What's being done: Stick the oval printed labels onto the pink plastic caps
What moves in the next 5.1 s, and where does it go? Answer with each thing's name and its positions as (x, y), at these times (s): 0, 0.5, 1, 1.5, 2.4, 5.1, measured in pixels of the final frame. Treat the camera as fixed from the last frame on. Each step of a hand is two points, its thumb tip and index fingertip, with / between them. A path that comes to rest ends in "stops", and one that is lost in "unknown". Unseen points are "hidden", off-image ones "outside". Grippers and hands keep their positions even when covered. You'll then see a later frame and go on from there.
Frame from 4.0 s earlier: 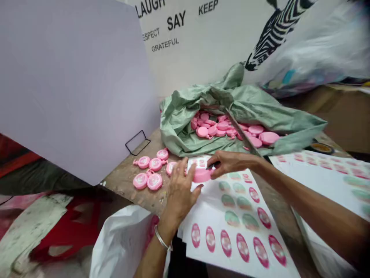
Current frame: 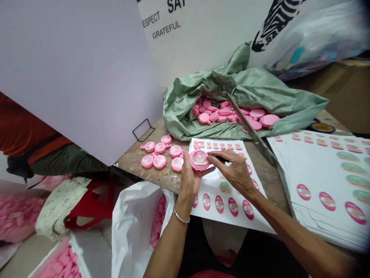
pink plastic cap: (199, 160) (199, 159) (199, 159) (199, 159) (185, 175) hidden
small black tweezers: (217, 158) (218, 159) (217, 158) (217, 157) (215, 151) (276, 166)
oval printed label: (199, 158) (199, 158) (199, 157) (199, 157) (185, 173) hidden
left hand: (186, 150)/(199, 148) (186, 150)/(199, 148) (184, 150)/(199, 147) (194, 149)/(200, 147) (182, 164)/(184, 165) unknown
right hand: (208, 158)/(207, 156) (207, 158)/(207, 156) (207, 158)/(207, 155) (207, 157)/(207, 154) (203, 154)/(208, 149) (276, 168)/(275, 161)

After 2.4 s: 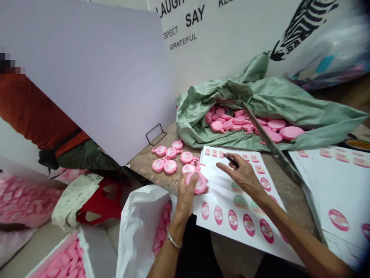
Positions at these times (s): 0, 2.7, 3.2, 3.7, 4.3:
small black tweezers: (231, 161) (301, 184) (290, 194) (278, 206) (270, 237)
partly used label sheet: (237, 197) (237, 197) (237, 197) (237, 197) (231, 183)
right hand: (217, 163)/(222, 157) (301, 186)/(299, 178) unknown

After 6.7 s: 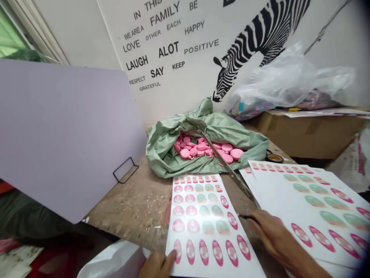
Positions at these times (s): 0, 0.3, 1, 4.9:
small black tweezers: (246, 217) (216, 188) hidden hidden
right hand: (255, 221)/(249, 221) (212, 186)/(214, 185) (238, 199)/(235, 194) (199, 140)/(199, 141)

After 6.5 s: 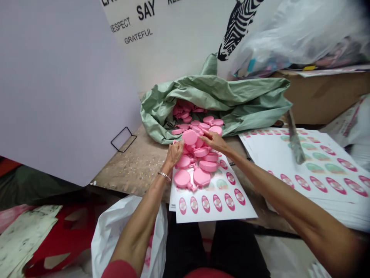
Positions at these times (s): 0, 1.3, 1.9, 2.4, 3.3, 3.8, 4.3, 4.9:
pink plastic cap: (201, 177) (201, 177) (200, 174) (193, 191) (177, 182) (180, 183) stops
small black tweezers: hidden (206, 172) (210, 175) (206, 189) (202, 177) (203, 178) (201, 178) (197, 180)
oval printed label: hidden hidden hidden hidden hidden hidden (194, 172) (182, 184)
left hand: (183, 141)/(183, 151) (187, 217)/(180, 185) (190, 182)/(191, 181) (190, 180)/(198, 177) (182, 176)/(180, 173) (186, 178)/(182, 173) unknown
right hand: (199, 137)/(199, 138) (203, 180)/(205, 168) (202, 183)/(207, 169) (197, 195)/(195, 177) (200, 176)/(202, 176) (199, 178)/(202, 180) (199, 172)/(203, 174) (190, 181)/(188, 177)

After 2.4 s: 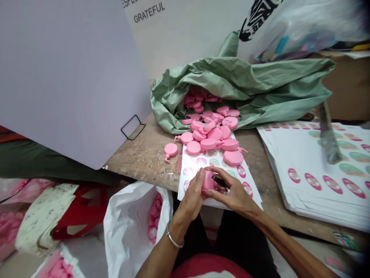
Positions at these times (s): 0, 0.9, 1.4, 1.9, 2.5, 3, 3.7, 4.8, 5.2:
pink plastic cap: (208, 181) (189, 172) (192, 173) (193, 174) (194, 176) (193, 176) (195, 177) hidden hidden
pink plastic cap: (171, 149) (171, 149) (171, 149) (171, 149) (171, 149) (171, 149) (171, 149) (176, 178) (181, 179)
small black tweezers: (220, 181) (214, 169) (215, 170) (214, 170) (212, 171) (211, 171) (208, 164) (197, 160) (197, 168)
oval printed label: hidden hidden hidden (208, 163) (195, 174) (194, 173) (197, 174) hidden hidden
left hand: (204, 171)/(211, 168) (194, 166)/(191, 163) (197, 169)/(193, 164) unknown
right hand: (209, 187)/(207, 168) (212, 168)/(213, 168) (211, 170)/(213, 172) (213, 163)/(216, 165) (203, 171)/(201, 168) (203, 171)/(201, 167) (197, 170)/(207, 152) (194, 162)/(194, 159) (197, 167)/(199, 168)

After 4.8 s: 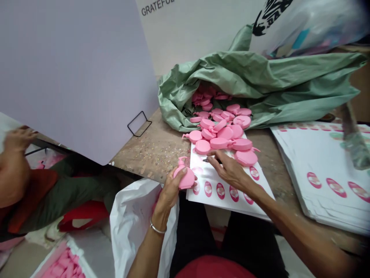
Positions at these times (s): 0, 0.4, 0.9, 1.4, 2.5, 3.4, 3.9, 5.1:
pink plastic cap: (185, 178) (189, 178) (190, 180) (187, 178) (193, 179) (193, 180) hidden hidden
pink plastic cap: (202, 147) (202, 147) (202, 147) (202, 147) (202, 147) (202, 147) (201, 147) (199, 167)
small black tweezers: (208, 160) (207, 168) (209, 169) (215, 158) (211, 174) (214, 163) (203, 147) (226, 159)
oval printed label: hidden hidden hidden (200, 161) (191, 180) (193, 179) hidden hidden
left hand: (190, 169)/(192, 170) (193, 169)/(193, 165) (194, 171)/(194, 165) (189, 168)/(189, 165) (175, 163)/(192, 162) (194, 170)/(194, 165) unknown
right hand: (205, 161)/(204, 158) (207, 167)/(208, 168) (203, 168)/(208, 169) (206, 158)/(211, 163) (199, 176)/(197, 172) (196, 174)/(204, 156) (200, 152)/(206, 144) (217, 157)/(218, 156)

